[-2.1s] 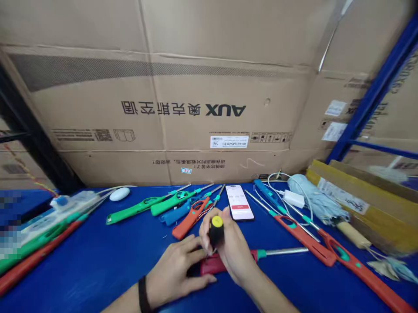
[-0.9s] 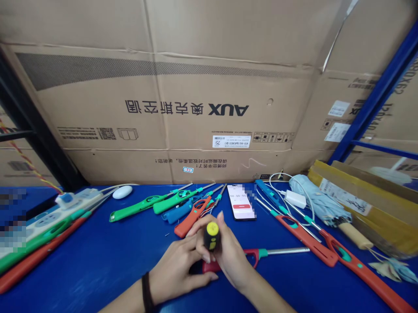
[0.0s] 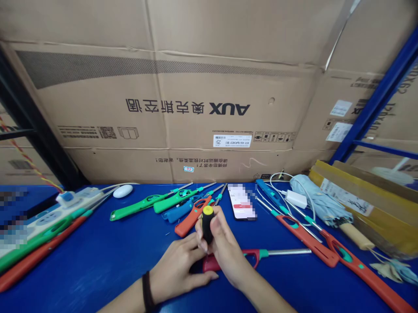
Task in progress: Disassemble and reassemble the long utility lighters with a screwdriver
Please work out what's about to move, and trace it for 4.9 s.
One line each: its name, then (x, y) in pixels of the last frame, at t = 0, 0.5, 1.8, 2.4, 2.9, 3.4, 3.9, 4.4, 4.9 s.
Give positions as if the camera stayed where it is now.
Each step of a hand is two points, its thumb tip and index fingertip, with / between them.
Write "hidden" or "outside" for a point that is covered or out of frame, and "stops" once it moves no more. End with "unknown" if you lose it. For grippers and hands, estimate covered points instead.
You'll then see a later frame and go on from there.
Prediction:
black and yellow screwdriver: (208, 226) hidden (218, 219) (222, 222) (218, 225) (220, 226) (232, 214) (247, 242) (243, 259)
crimson utility lighter: (247, 257) (247, 258) (249, 256) (250, 257) (249, 257) (249, 257) (237, 264) (234, 259) (229, 260)
small screw: hidden (170, 239) (147, 228) hidden hidden hidden hidden hidden hidden
left hand: (215, 274)/(214, 259) (216, 278)/(215, 257) (210, 272)/(207, 262) (206, 254)/(205, 257) (200, 245)/(199, 248) (172, 232)/(167, 238) (129, 232)/(122, 237) (176, 243)/(169, 243) (198, 239)/(199, 237)

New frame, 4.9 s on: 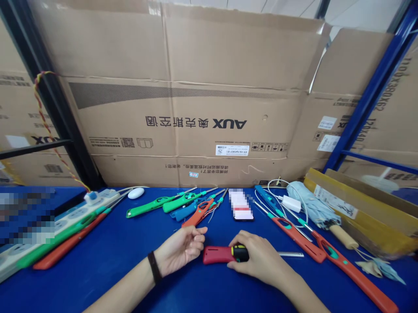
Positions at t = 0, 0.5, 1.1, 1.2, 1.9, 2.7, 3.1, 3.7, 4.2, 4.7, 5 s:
black and yellow screwdriver: (240, 253) (240, 255) (237, 256) (237, 255) (233, 259) (257, 305) (259, 291) (261, 270) (263, 256) (238, 265) (240, 257)
crimson utility lighter: (229, 255) (227, 256) (223, 257) (222, 256) (218, 260) (230, 309) (229, 307) (227, 304) (229, 257) (216, 258) (214, 257)
left hand: (202, 234)/(203, 232) (183, 253)/(193, 258) (161, 265)/(160, 256) (162, 277)/(160, 261) (209, 277)/(216, 259) outside/(222, 304) unknown
right hand: (232, 265)/(231, 251) (231, 266)/(230, 251) (228, 265)/(228, 254) (227, 265)/(227, 254) (226, 271)/(225, 256) outside/(251, 307) unknown

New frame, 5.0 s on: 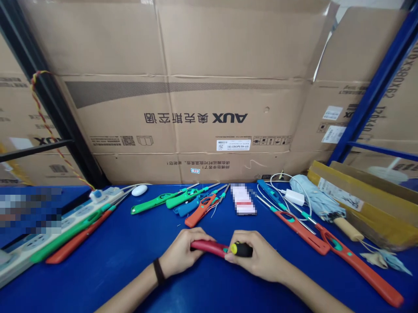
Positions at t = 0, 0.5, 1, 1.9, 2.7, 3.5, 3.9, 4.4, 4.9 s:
black and yellow screwdriver: (242, 250) (241, 250) (281, 246) (267, 270) (271, 287) (237, 234) (235, 239) (237, 234) (239, 234)
crimson utility lighter: (217, 250) (220, 253) (243, 254) (248, 254) (237, 250) (223, 245) (223, 246) (222, 240) (222, 244)
left hand: (207, 249)/(218, 242) (220, 262)/(227, 253) (232, 267)/(230, 263) (239, 274)/(235, 260) (234, 235)/(235, 237) (217, 245)/(222, 244) (217, 245)/(222, 243) (221, 241)/(222, 239) (217, 234)/(219, 235)
right hand: (226, 260)/(233, 262) (228, 258)/(230, 257) (256, 239)/(260, 253) (242, 260)/(246, 271) (244, 255)/(243, 270) (227, 250)/(233, 247) (233, 249)/(238, 247) (231, 237)/(236, 239) (235, 239)/(238, 239)

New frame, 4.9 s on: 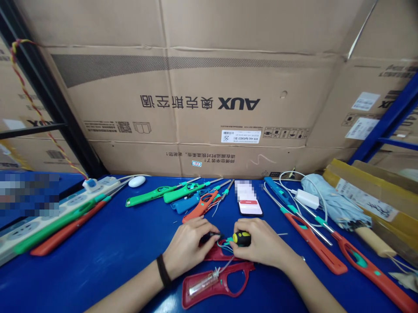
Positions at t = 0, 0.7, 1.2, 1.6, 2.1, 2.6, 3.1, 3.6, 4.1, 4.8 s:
black and yellow screwdriver: (242, 238) (240, 253) (240, 247) (242, 243) (240, 241) (242, 237) (243, 235) (243, 233) (260, 213) (257, 212)
crimson utility lighter: (222, 250) (219, 245) (219, 245) (218, 240) (221, 240) (219, 240) (220, 240) (223, 240) (235, 241) (232, 242)
crimson lighter casing half: (217, 283) (217, 283) (217, 283) (217, 283) (217, 283) (217, 283) (217, 283) (226, 274) (231, 246) (229, 243)
clear fuel tank: (204, 283) (208, 272) (207, 252) (201, 233) (209, 239) (211, 237) (211, 237) (211, 237) hidden hidden
left hand: (217, 236)/(219, 237) (214, 290)/(215, 271) (205, 252)/(211, 255) (203, 236)/(212, 233) (213, 243)/(219, 234) (155, 264)/(149, 260) (185, 238)/(184, 241) (209, 292)/(209, 268) (209, 236)/(208, 240) (219, 216)/(218, 214)
right hand: (237, 243)/(240, 243) (226, 266)/(229, 265) (224, 255)/(229, 256) (225, 252)/(227, 251) (227, 248)/(226, 245) (229, 239)/(225, 237) (232, 236)/(227, 237) (233, 233)/(229, 234) (248, 208)/(245, 208) (248, 208)/(245, 209)

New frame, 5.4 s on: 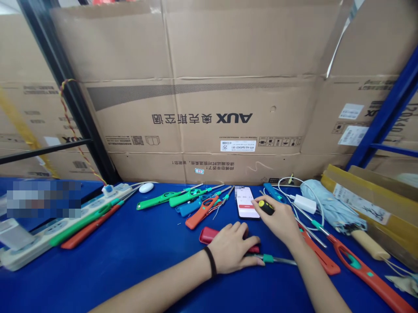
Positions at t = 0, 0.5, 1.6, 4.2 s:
crimson utility lighter: (238, 246) (224, 266) (73, 247) (133, 216)
crimson lighter casing half: (212, 237) (188, 252) hidden (131, 212)
orange utility lighter: (202, 212) (202, 212) (202, 212) (225, 237)
left hand: (267, 268)/(260, 241) (241, 276)/(243, 262) (131, 218)/(134, 215) (219, 247)/(229, 234)
right hand: (255, 201)/(255, 203) (256, 205)/(256, 207) (148, 207)/(144, 209) unknown

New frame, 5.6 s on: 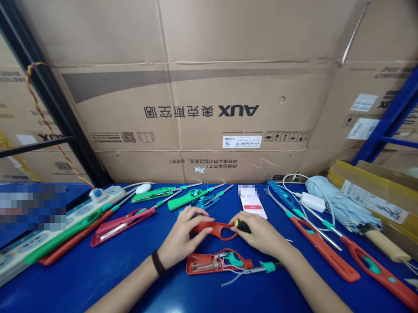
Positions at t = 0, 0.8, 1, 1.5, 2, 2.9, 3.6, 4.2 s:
black and yellow screwdriver: (242, 226) (238, 240) (241, 237) (243, 231) (250, 221) (251, 217) (251, 216) (248, 224)
orange utility lighter: (221, 262) (224, 258) (223, 256) (222, 253) (223, 252) (223, 244) (223, 255) (224, 266)
metal nozzle with igniter wires: (265, 268) (265, 268) (264, 264) (259, 257) (251, 241) (246, 234) (246, 234) (250, 246)
left hand: (210, 229)/(215, 224) (224, 272)/(221, 249) (223, 271)/(220, 248) (219, 266)/(219, 246) (218, 264)/(213, 247) (218, 250)/(215, 250) (217, 267)/(215, 250) (219, 279)/(217, 255)
right hand: (234, 229)/(230, 227) (227, 251)/(230, 248) (229, 247)/(231, 244) (230, 240)/(231, 238) (234, 224)/(233, 220) (237, 216)/(235, 215) (238, 215)/(234, 214) (233, 226)/(231, 226)

